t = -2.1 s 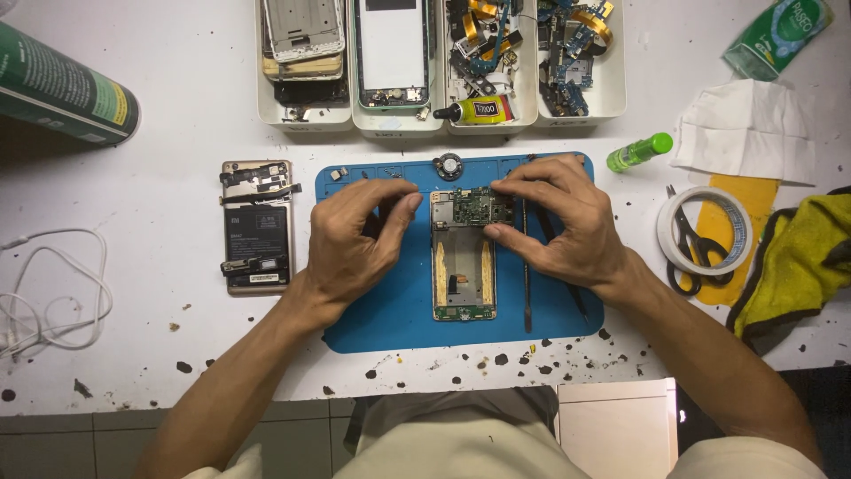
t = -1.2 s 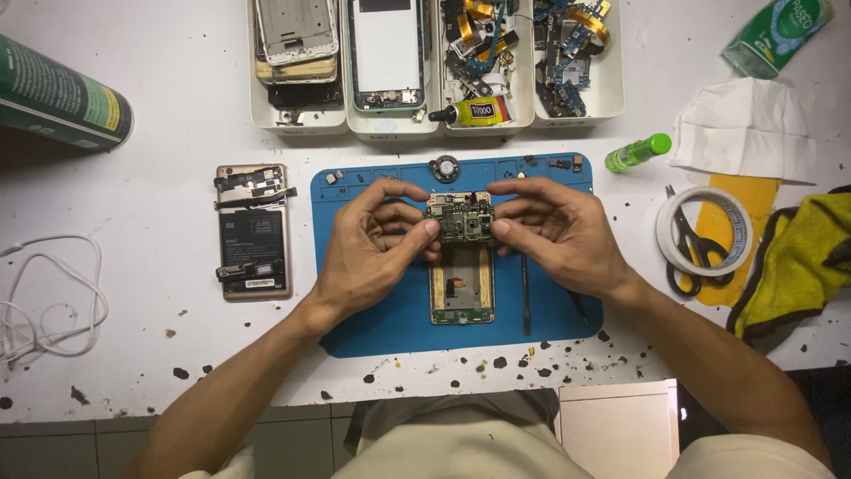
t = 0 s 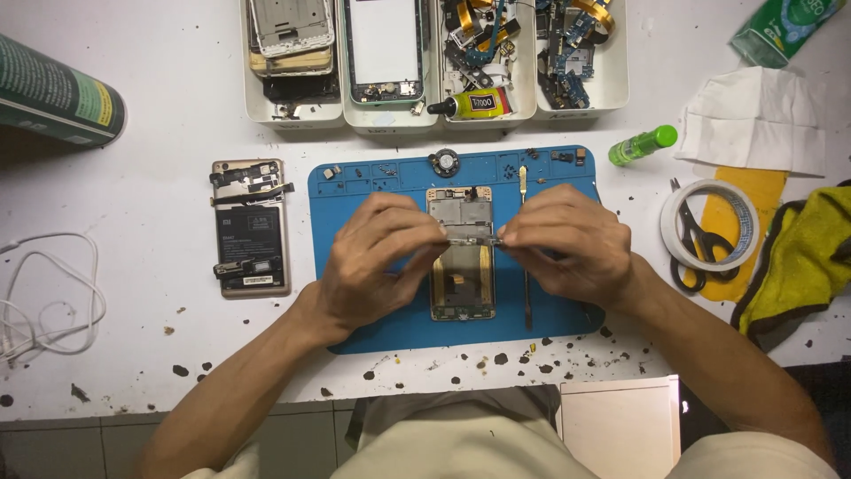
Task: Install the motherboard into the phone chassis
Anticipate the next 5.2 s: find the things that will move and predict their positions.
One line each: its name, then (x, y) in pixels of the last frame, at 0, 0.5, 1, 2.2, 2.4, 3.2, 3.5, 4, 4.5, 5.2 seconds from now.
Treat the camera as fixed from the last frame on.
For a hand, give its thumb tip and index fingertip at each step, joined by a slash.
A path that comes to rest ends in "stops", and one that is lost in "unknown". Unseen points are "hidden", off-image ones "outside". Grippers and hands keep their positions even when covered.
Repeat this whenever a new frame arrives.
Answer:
small green phone motherboard: (469, 239) (467, 212) (462, 204) (462, 217) (462, 216) (461, 214) (461, 213) (466, 217) (462, 205) (434, 178)
left hand: (441, 238)/(450, 238) (435, 219)/(426, 191) (433, 217)/(429, 186) (432, 228)/(436, 226) (432, 228)/(438, 224) (433, 226)/(438, 217) (432, 224)/(441, 214) (435, 228)/(438, 217) (428, 222)/(438, 186) (406, 201)/(407, 163)
right hand: (504, 239)/(499, 245) (509, 215)/(505, 193) (497, 217)/(493, 177) (494, 235)/(488, 223) (493, 232)/(486, 220) (489, 231)/(481, 216) (489, 229)/(480, 213) (494, 235)/(485, 219) (499, 225)/(494, 197) (486, 217)/(477, 203)

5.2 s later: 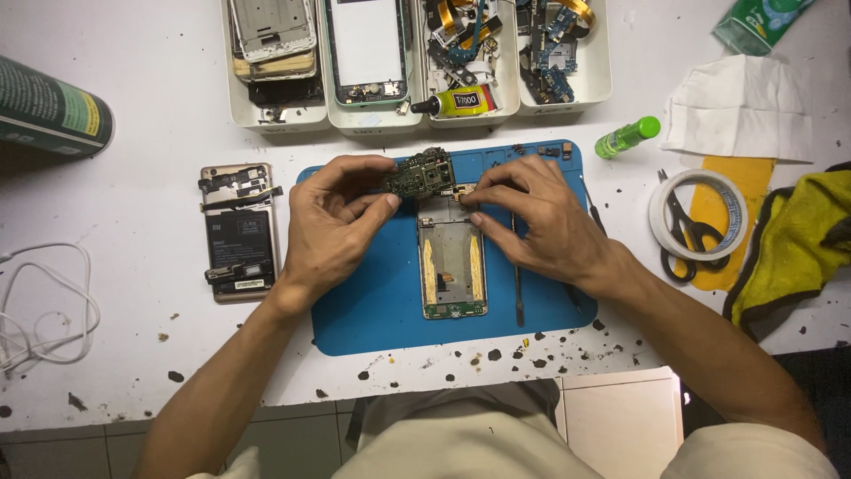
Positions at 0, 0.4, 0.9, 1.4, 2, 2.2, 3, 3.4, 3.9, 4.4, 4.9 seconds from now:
small green phone motherboard: (420, 177) (418, 174) (425, 176) (432, 180) (434, 187) (434, 186) (425, 185) (425, 190) (433, 207) (437, 212) (448, 213)
left hand: (394, 201)/(393, 163) (391, 199)/(389, 160) (398, 202)/(398, 167) (403, 203)/(406, 165) (403, 208)/(410, 170) (402, 208)/(407, 169) (397, 206)/(403, 166) (396, 208)/(405, 168) (402, 227)/(415, 190) (406, 230)/(419, 193) (412, 227)/(430, 202)
right hand: (474, 214)/(465, 201) (474, 215)/(469, 208) (483, 213)/(469, 208) (481, 211)/(468, 197) (468, 199)/(465, 190) (466, 197)/(463, 191) (467, 199)/(463, 192) (467, 194)/(466, 191) (464, 193)/(457, 177) (470, 183)/(465, 182) (472, 181)/(466, 179)

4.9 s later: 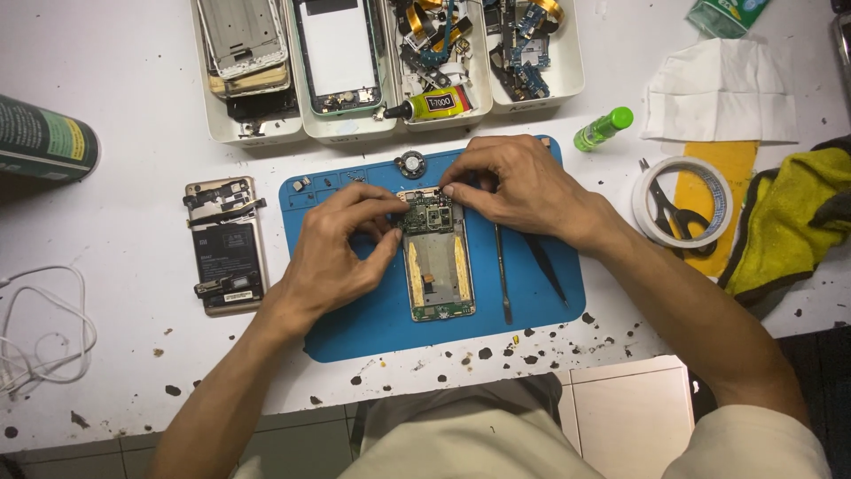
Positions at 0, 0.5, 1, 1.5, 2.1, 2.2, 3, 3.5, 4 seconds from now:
left hand: (393, 231)/(408, 205) (405, 228)/(409, 205) stops
right hand: (448, 183)/(443, 180) (456, 183)/(443, 183) (452, 209)/(447, 185) (451, 228)/(449, 188) (447, 223)/(447, 183) (447, 222)/(447, 182) (447, 219)/(447, 186) (452, 204)/(446, 187) (451, 199)/(446, 186)

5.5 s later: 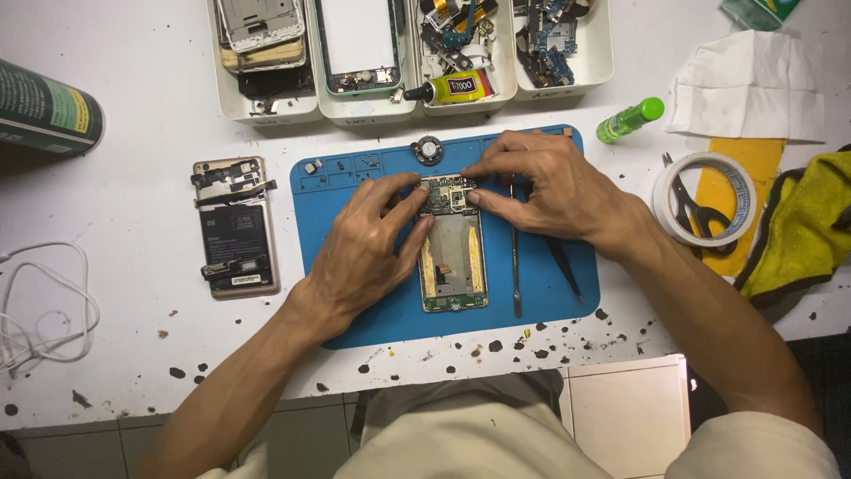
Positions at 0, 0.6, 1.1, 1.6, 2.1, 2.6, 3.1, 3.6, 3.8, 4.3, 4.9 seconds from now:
small green phone motherboard: (448, 196) (448, 196) (448, 196) (448, 196) (446, 197) (444, 197) (445, 198) (446, 211) (450, 220) (446, 211) (443, 214)
right hand: (470, 188)/(464, 174) (469, 189)/(465, 175) (467, 189)/(463, 173) (468, 191)/(462, 172) (465, 190)/(461, 172) (465, 204)/(460, 169) (462, 208)/(460, 173) (469, 216)/(464, 199) (468, 223)/(461, 217) (466, 213)/(458, 204) (456, 222)/(450, 211)

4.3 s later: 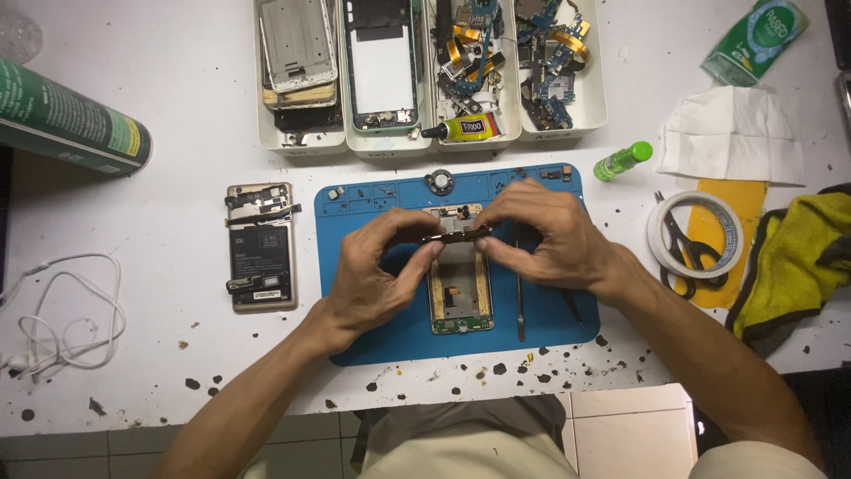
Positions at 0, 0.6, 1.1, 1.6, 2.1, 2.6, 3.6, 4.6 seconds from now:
left hand: (440, 245)/(444, 222) (440, 248)/(442, 221) (440, 247)/(446, 232) (431, 235)/(439, 222) (432, 242)/(439, 230) (420, 245)/(428, 252) (420, 245)/(428, 250) (422, 247)/(424, 259)
right hand: (475, 238)/(468, 230) (466, 246)/(461, 236) (466, 241)/(463, 240) (477, 232)/(469, 229) (473, 239)/(465, 234) (474, 249)/(477, 241) stops

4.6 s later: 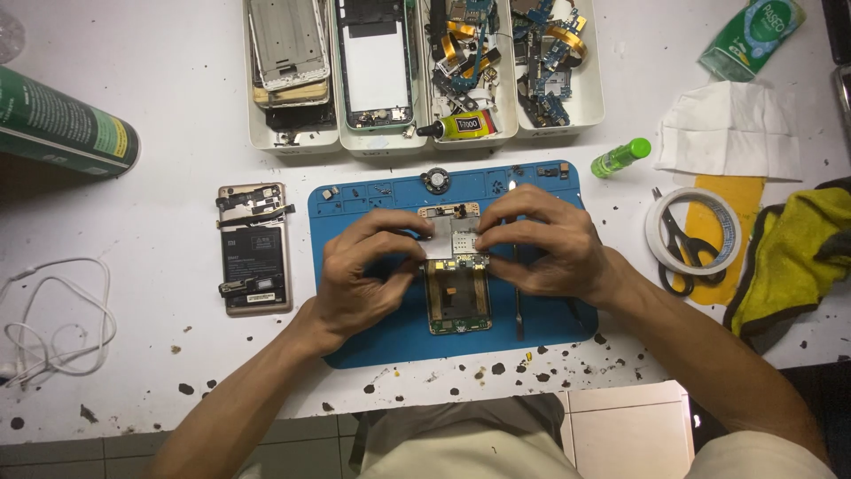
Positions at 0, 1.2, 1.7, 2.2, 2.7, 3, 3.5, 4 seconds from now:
small green phone motherboard: (452, 249) (450, 226) (447, 226) (443, 225) (444, 250) (444, 251) (446, 252) (447, 222)
left hand: (419, 248)/(422, 261) (417, 231)/(416, 212) (420, 233)/(417, 207) (415, 232)/(412, 197) (416, 242)/(414, 254) (417, 240)/(415, 255) (425, 239)/(422, 235) (427, 239)/(415, 209)
right hand: (472, 252)/(476, 249) (485, 229)/(485, 199) (484, 221)/(478, 197) (487, 233)/(478, 201) (487, 244)/(480, 209) (490, 249)/(484, 211) (486, 236)/(480, 211) (489, 234)/(482, 209)

